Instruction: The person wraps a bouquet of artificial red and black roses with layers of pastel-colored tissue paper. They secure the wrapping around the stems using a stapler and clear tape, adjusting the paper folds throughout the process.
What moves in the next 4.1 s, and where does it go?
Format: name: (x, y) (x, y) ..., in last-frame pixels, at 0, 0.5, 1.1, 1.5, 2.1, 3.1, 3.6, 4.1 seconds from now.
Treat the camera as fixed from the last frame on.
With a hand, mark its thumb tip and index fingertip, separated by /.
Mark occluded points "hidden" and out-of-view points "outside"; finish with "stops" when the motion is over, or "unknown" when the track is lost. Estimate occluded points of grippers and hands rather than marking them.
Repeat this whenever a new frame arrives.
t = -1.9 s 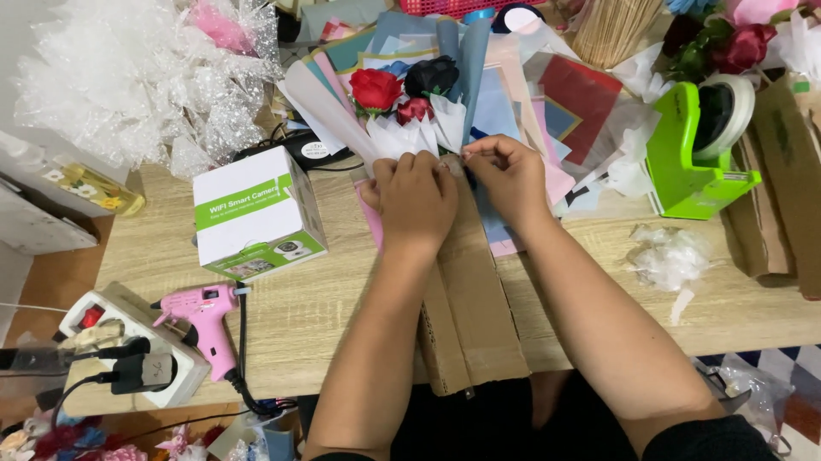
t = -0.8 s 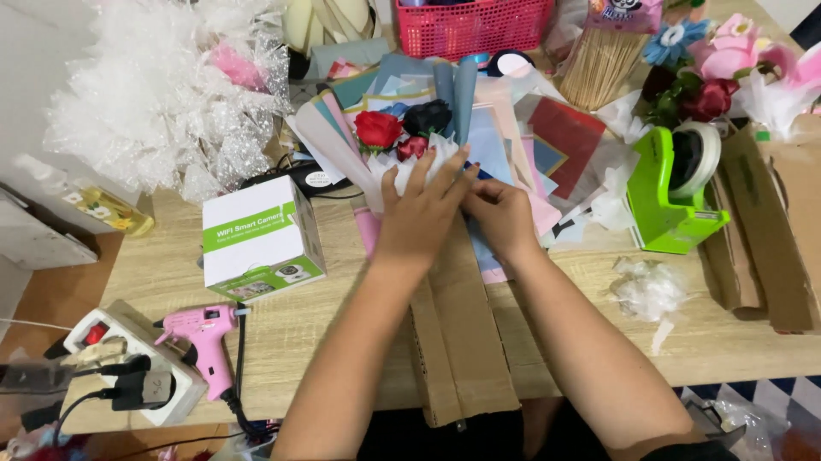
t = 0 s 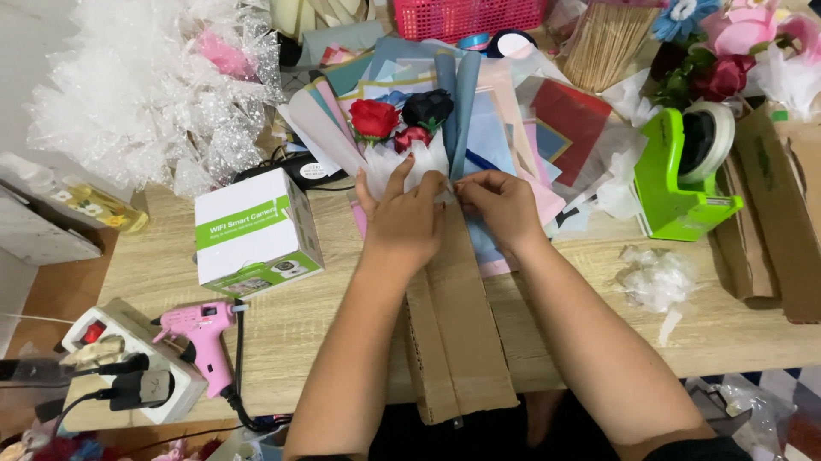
left hand: (433, 206)/(441, 189) (442, 198)/(440, 197) (441, 199)/(442, 198) (443, 199)/(443, 199) (443, 199)/(441, 198) (442, 194)/(438, 200) (435, 194)/(432, 200) (432, 186)/(427, 190)
right hand: (458, 189)/(453, 182) (463, 191)/(457, 185) (464, 193)/(456, 187) (466, 192)/(459, 187) (451, 185)/(450, 183) (458, 186)/(456, 187) (464, 183)/(459, 186) (471, 171)/(476, 155)

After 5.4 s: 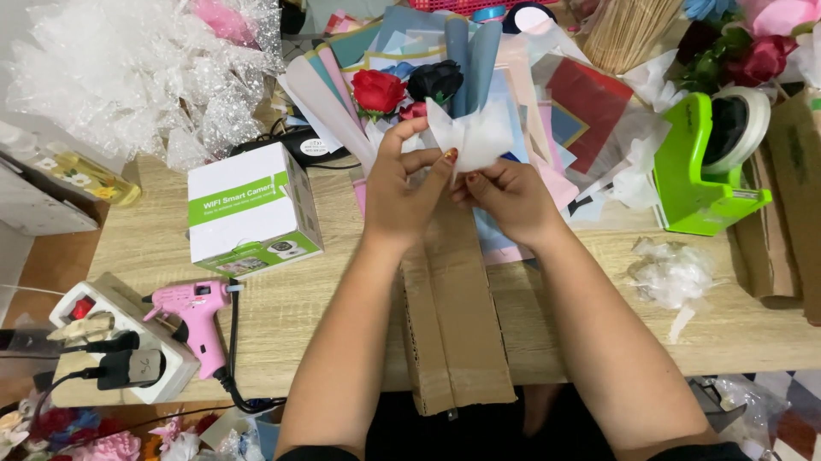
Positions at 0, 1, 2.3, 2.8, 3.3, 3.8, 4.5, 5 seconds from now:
wrapped bouquet of red and black roses: (407, 125) (416, 133) (426, 118) (426, 118) (426, 118) (415, 130) (420, 130) (429, 124)
folded white tissue paper: (468, 138) (513, 161) (636, 77) (633, 69) (592, 85) stops
left hand: (453, 158)/(428, 121) (479, 191)/(470, 145) (586, 144)/(582, 121) (604, 114)/(600, 105) (518, 98)/(520, 74) (451, 189)/(456, 176) (453, 179)/(457, 170) (472, 181)/(467, 169)
right hand: (464, 170)/(454, 183) (482, 174)/(500, 155) (602, 85)/(612, 81) (609, 102)/(612, 102) (595, 49)/(597, 43) (475, 170)/(475, 162) (482, 167)/(478, 162) (491, 153)/(478, 151)

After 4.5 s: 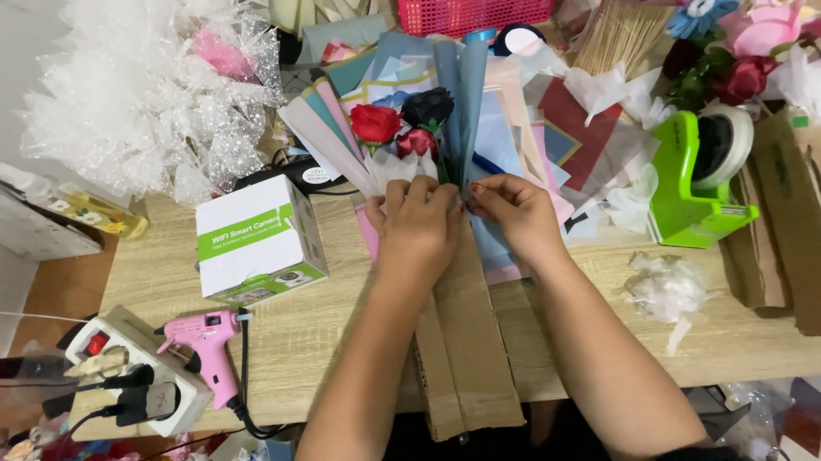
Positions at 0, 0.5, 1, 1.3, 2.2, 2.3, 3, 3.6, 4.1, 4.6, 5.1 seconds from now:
left hand: (448, 206)/(451, 196) (466, 206)/(461, 194) (460, 199)/(456, 194) (457, 199)/(455, 194) (450, 203)/(448, 198) (453, 201)/(455, 193) (452, 191)/(445, 187) (458, 186)/(445, 203) (449, 194)/(451, 200) stops
right hand: (476, 191)/(472, 186) (483, 178)/(471, 176) (468, 203)/(470, 171) (481, 196)/(480, 165) (495, 187)/(497, 169) (498, 185)/(497, 165) (492, 179)/(498, 157) (469, 195)/(474, 176) (471, 197)/(476, 174) (478, 196)/(489, 179) (481, 197)/(493, 182)

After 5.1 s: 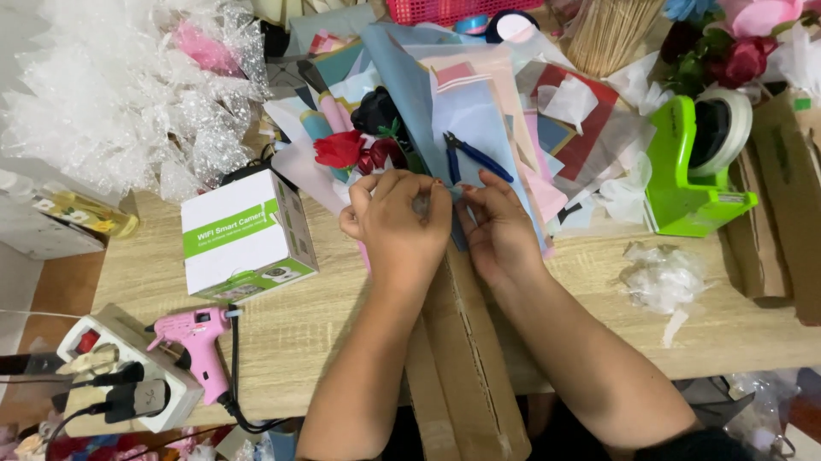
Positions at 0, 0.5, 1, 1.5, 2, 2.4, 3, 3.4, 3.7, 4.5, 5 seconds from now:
wrapped bouquet of red and black roses: (390, 160) (387, 166) (376, 169) (379, 170) (381, 168) (375, 167) (376, 168) (379, 169) (378, 169) (379, 168) (388, 166)
left hand: (433, 190)/(438, 195) (430, 195)/(429, 199) (405, 198)/(410, 203) (411, 197)/(414, 206) (418, 204)/(415, 220) (401, 206)/(403, 218) (399, 204)/(400, 217) (408, 210)/(408, 219) (408, 208)/(408, 218) (413, 208)/(411, 220) (435, 215)/(429, 213)
right hand: (469, 192)/(481, 175) (470, 195)/(481, 179) (464, 187)/(448, 172) (444, 215)/(438, 191) (448, 198)/(445, 196) (465, 194)/(469, 196) (447, 203)/(452, 213) (446, 206)/(458, 200) (452, 198)/(442, 170) (453, 207)/(447, 198) (442, 215)/(441, 206)

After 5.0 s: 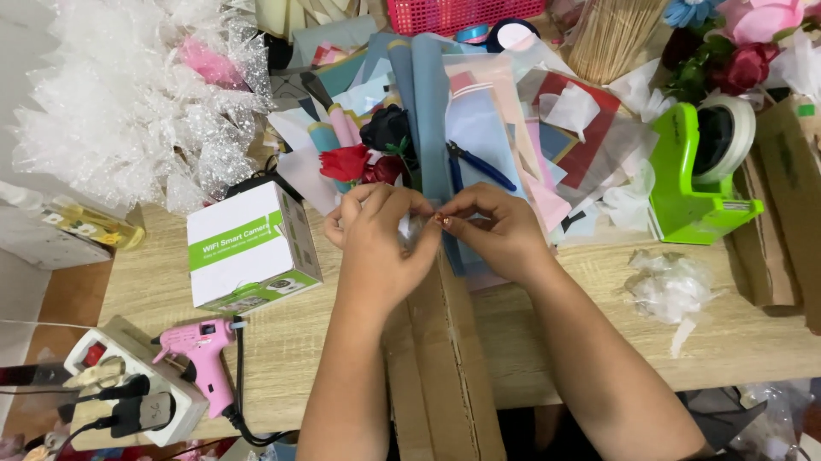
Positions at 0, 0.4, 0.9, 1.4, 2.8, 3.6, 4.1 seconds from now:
wrapped bouquet of red and black roses: (390, 173) (383, 175) (379, 180) (380, 181) (377, 185) (382, 185) (379, 171)
left hand: (436, 221)/(430, 220) (423, 219)/(425, 217) (418, 222)/(424, 217) (415, 228)/(425, 223) (403, 220)/(416, 220) (417, 219)/(432, 218) (417, 220)/(424, 215)
right hand: (444, 221)/(443, 212) (463, 193)/(453, 208) (445, 226)/(457, 224) (447, 233)/(447, 219) (450, 235)/(449, 214) (445, 223)/(454, 228) (434, 269)/(455, 217)

